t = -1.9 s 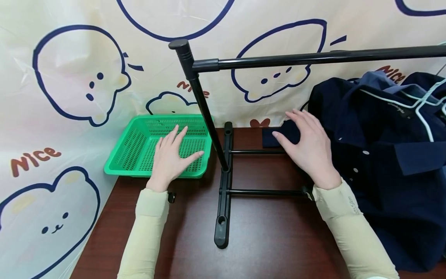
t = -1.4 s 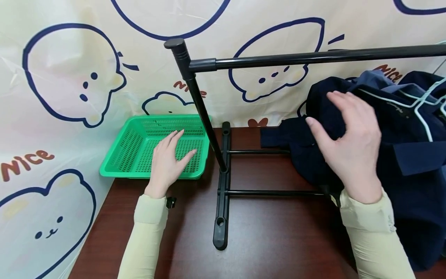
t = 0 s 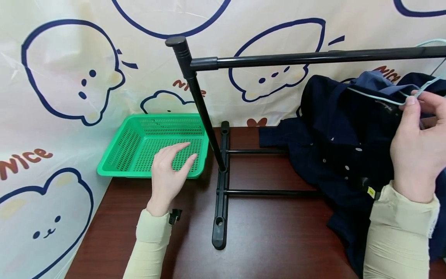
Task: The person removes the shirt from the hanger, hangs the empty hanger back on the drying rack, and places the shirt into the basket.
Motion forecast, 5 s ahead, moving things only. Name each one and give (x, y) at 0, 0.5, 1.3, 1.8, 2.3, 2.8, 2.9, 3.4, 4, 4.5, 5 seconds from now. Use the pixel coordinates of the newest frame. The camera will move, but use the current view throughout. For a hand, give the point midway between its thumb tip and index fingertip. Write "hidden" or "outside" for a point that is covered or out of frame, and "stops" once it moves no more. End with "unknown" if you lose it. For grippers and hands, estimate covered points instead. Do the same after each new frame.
navy shirt with white buttons: (362, 159) (349, 152) (313, 154) (281, 179) (260, 188) stops
light blue wire hanger: (408, 102) (417, 99) (410, 113) (313, 134) (274, 146) (260, 149) (259, 149) (254, 153) (254, 152) (254, 153) (243, 154)
left hand: (188, 150) (189, 150) (181, 142) (162, 139) (183, 150) (214, 165) (215, 165) (218, 162) (215, 163) (215, 162) (222, 159)
right hand: (414, 95) (428, 92) (417, 105) (318, 126) (273, 139) (257, 145) (255, 146) (251, 149) (272, 148) (278, 161) (268, 162)

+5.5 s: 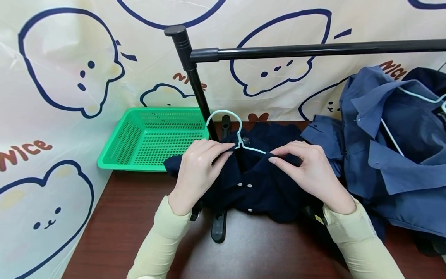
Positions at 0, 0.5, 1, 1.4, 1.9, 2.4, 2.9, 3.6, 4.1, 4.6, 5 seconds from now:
light blue wire hanger: (241, 146) (220, 134) (212, 131) (213, 130) (241, 166) (240, 165) (240, 163) (240, 143) (218, 128) (212, 125) (211, 126)
left hand: (227, 148) (207, 135) (199, 132) (201, 131) (216, 140) (220, 151) (219, 154) (217, 145) (195, 132) (189, 128) (191, 128)
right hand: (267, 158) (284, 161) (296, 161) (288, 164) (278, 171) (254, 168) (237, 167) (261, 159) (283, 166) (292, 176) (292, 175)

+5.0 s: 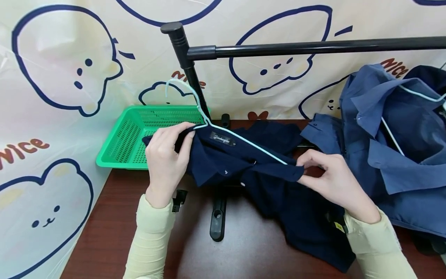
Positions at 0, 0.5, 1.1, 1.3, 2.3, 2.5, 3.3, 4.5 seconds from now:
light blue wire hanger: (209, 125) (199, 130) (203, 122) (210, 131) (260, 155) (281, 148) (402, 94) (385, 106)
left hand: (188, 128) (190, 130) (190, 126) (199, 132) (243, 158) (234, 154) (215, 162) (222, 182)
right hand: (290, 175) (289, 171) (279, 178) (293, 144) (257, 152) (276, 140) (418, 79) (282, 132)

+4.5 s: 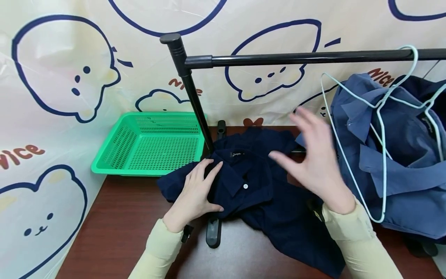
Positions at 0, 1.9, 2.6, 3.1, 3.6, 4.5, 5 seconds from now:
navy shirt with white buttons: (259, 190) (199, 180) (90, 107) (82, 95) (151, 129) (161, 140) (161, 138)
left hand: (218, 186) (166, 162) unknown
right hand: (276, 136) (197, 172) (151, 133) (153, 106) unknown

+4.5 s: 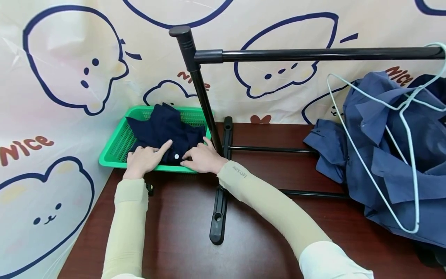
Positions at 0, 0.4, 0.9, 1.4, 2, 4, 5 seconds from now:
navy shirt with white buttons: (167, 136) (167, 135) (156, 138) stops
left hand: (160, 147) (152, 131) (149, 107) (182, 90) (249, 80) (257, 53) (256, 52)
right hand: (177, 161) (176, 151) (190, 145) (224, 138) (270, 128) outside unknown

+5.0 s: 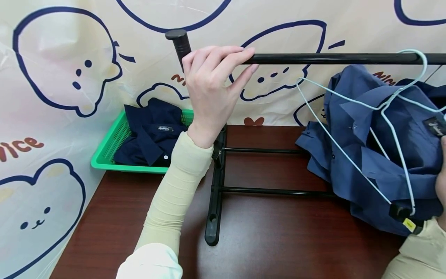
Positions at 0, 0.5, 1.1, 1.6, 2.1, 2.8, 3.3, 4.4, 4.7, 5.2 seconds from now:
slate blue collared shirt: hidden hidden (335, 167) (314, 165) (275, 165) (277, 174) (271, 178) (255, 187) stops
light blue wire hanger: hidden hidden (357, 148) (328, 153) (288, 154) (294, 158) (293, 160) (251, 159) (251, 162) (245, 162)
left hand: (250, 55) (250, 55) (250, 55) (251, 55) (252, 56) (253, 103) (253, 163) (216, 165) (215, 165) (220, 166)

